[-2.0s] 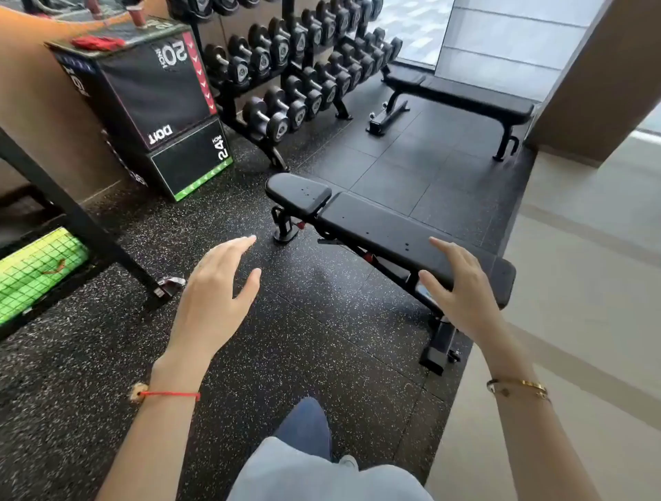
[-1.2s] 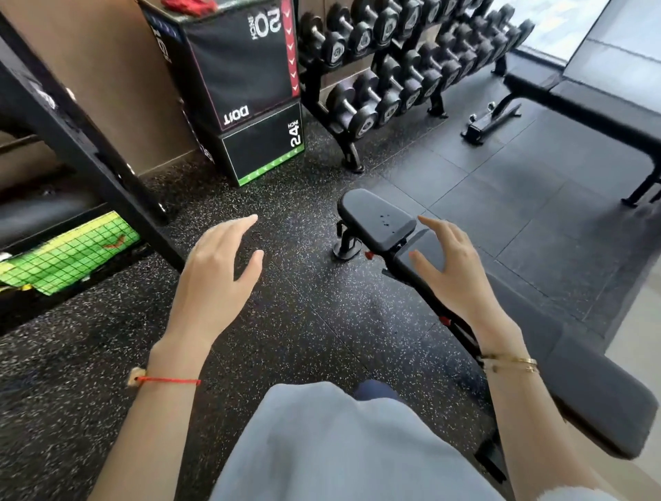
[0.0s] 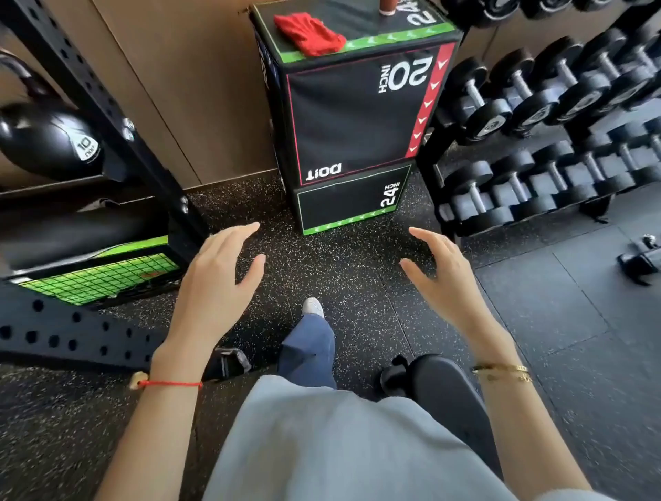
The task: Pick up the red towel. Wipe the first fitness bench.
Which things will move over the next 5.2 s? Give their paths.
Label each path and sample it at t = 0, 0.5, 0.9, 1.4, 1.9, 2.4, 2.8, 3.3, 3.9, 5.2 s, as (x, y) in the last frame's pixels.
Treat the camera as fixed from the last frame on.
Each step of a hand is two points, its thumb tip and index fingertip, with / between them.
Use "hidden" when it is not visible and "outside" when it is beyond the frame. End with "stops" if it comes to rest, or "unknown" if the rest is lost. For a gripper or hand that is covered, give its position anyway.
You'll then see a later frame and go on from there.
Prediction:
red towel: (309, 33) (309, 33) (309, 33) (309, 33) (309, 33) (309, 33) (327, 21) (354, 22) (355, 79) (444, 408)
left hand: (260, 257)/(256, 224) (256, 84)/(253, 64) (273, 34)/(269, 22) (291, 14)/(284, 10) (301, 18)/(289, 22) (297, 19)/(290, 17) (297, 15)/(294, 12) (314, 14)/(315, 8) (321, 51)/(329, 50) (413, 332)/(424, 330)
right hand: (403, 260)/(410, 228) (361, 96)/(365, 76) (353, 44)/(356, 30) (340, 23)/(347, 17) (326, 36)/(333, 32) (324, 24)/(327, 20) (339, 3)/(336, 3) (364, 7)/(366, 5) (368, 80)/(374, 66) (456, 428)/(477, 425)

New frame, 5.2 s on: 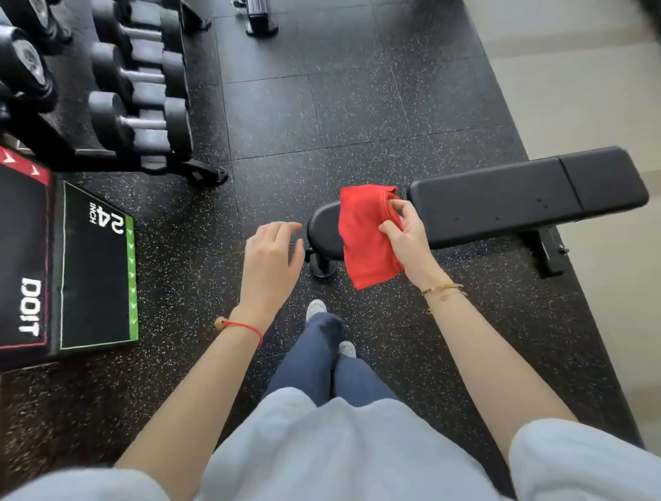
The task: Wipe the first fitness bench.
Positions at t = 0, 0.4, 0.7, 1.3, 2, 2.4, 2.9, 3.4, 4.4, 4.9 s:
red towel: (368, 233) (367, 216) (365, 223) (376, 227) (382, 233) (378, 220) (377, 218) (380, 218) (368, 219) (350, 242)
left hand: (297, 244)/(297, 231) (314, 224)/(313, 213) (328, 226)/(327, 217) (337, 228)/(332, 216) (334, 230)/(333, 218) (333, 229)/(333, 218) (334, 230)/(333, 219) (333, 232)/(332, 219) (324, 237)/(320, 226) (315, 241)/(314, 230)
right hand: (384, 228)/(384, 210) (379, 213)/(378, 197) (375, 223)/(373, 208) (359, 231)/(358, 212) (368, 234)/(364, 218) (362, 220)/(359, 204) (361, 217)/(358, 200) (363, 215)/(361, 198) (354, 217)/(351, 200) (337, 245)/(329, 231)

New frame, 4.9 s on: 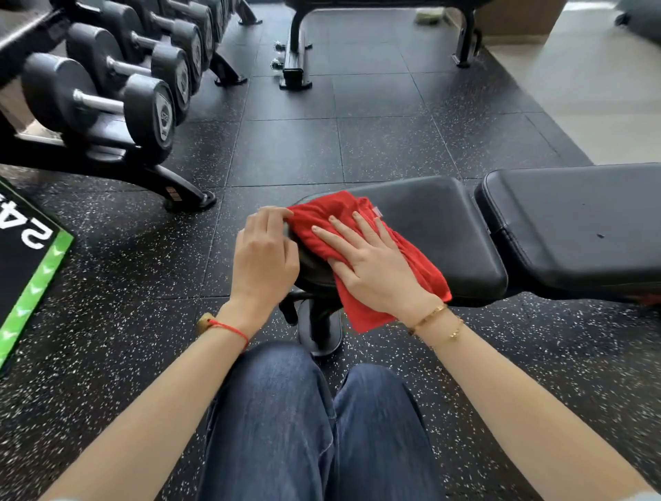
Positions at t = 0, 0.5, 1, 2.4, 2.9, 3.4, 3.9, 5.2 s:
red towel: (364, 253) (436, 247) (449, 241) (451, 229) (445, 247) (420, 227) (469, 226) (561, 215)
left hand: (283, 242)/(286, 219) (339, 233)/(338, 217) (336, 235)/(338, 217) (335, 235)/(337, 217) (334, 236)/(337, 217) (334, 232)/(339, 217) (367, 231)/(365, 210) (483, 234)/(469, 213)
right hand: (332, 257)/(318, 224) (407, 246)/(400, 210) (421, 237)/(418, 202) (427, 227)/(423, 194) (424, 243)/(414, 209) (393, 228)/(383, 197) (458, 227)/(443, 191) (531, 209)/(524, 180)

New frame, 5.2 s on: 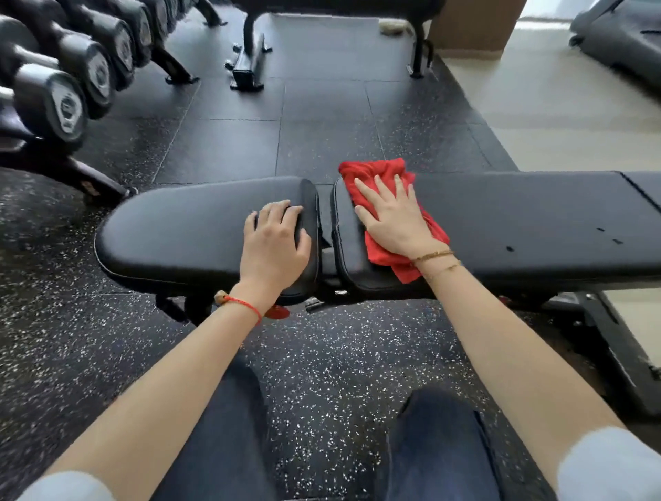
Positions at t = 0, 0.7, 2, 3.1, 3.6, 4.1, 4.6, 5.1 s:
red towel: (389, 215) (400, 216) (391, 228) (422, 214) (454, 203) (484, 227) (469, 237) (451, 214)
left hand: (301, 231)/(296, 210) (307, 230)/(303, 211) (298, 232)/(295, 212) (309, 231)/(304, 214) (386, 238)/(379, 219) stops
right hand: (359, 208)/(358, 179) (372, 210)/(361, 185) (364, 226)/(350, 202) (395, 206)/(388, 179) (431, 191)/(427, 167) (461, 219)/(453, 191) (445, 232)/(434, 202) (427, 207)/(419, 180)

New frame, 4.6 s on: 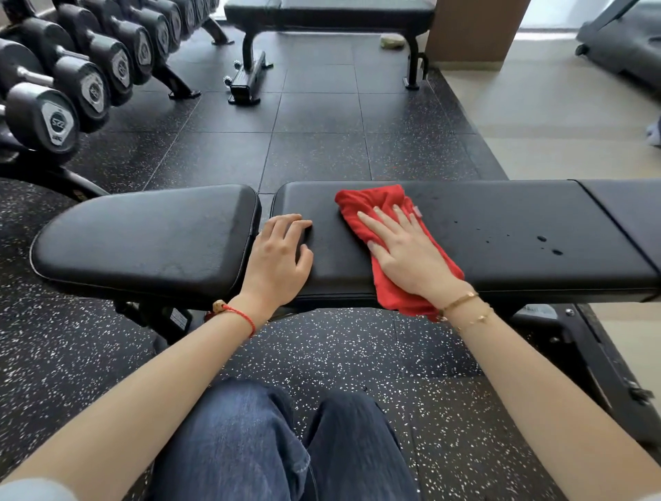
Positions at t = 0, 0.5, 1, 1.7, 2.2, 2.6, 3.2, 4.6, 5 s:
red towel: (397, 246) (385, 222) (421, 213) (429, 220) (443, 248) (398, 240) (450, 221) (439, 216) (454, 227)
left hand: (302, 246)/(304, 225) (303, 246)/(303, 226) (305, 246)/(305, 226) (304, 246)/(304, 225) (306, 248)/(304, 227) (307, 246)/(306, 225) (347, 247)/(345, 232) (406, 249)/(400, 224) (404, 242)/(401, 228)
right hand: (371, 240)/(362, 210) (358, 215)/(354, 188) (395, 199)/(397, 176) (402, 206)/(404, 182) (420, 233)/(415, 205) (373, 231)/(367, 202) (426, 207)/(427, 184) (420, 204)/(417, 179) (432, 216)/(426, 190)

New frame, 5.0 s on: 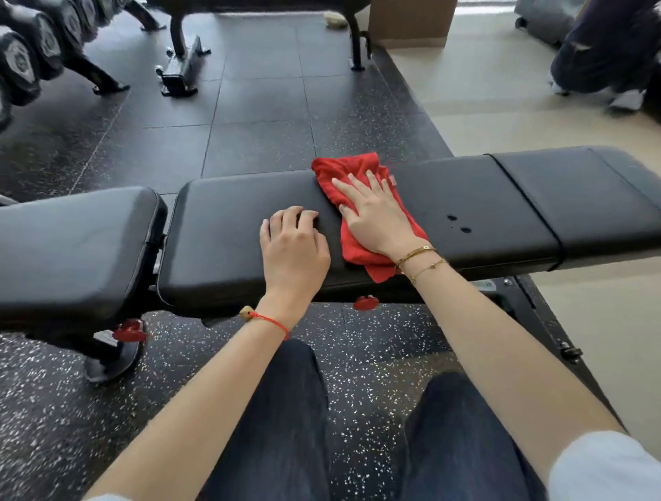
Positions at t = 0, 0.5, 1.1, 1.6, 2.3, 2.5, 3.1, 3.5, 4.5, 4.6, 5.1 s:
red towel: (367, 212) (423, 194) (470, 198) (472, 224) (502, 196) (485, 184) (412, 206) (488, 210) (447, 219) (464, 212) (421, 221)
left hand: (312, 233)/(311, 219) (344, 223)/(342, 213) (348, 224)/(346, 213) (346, 227)/(344, 212) stops
right hand: (343, 203)/(336, 176) (397, 187)/(390, 162) (445, 192)/(435, 167) (448, 222)/(433, 193) (479, 188)/(471, 162) (460, 175)/(454, 151) (388, 204)/(375, 176) (465, 202)/(454, 176) (424, 218)/(407, 189) (441, 206)/(427, 179) (397, 222)/(379, 194)

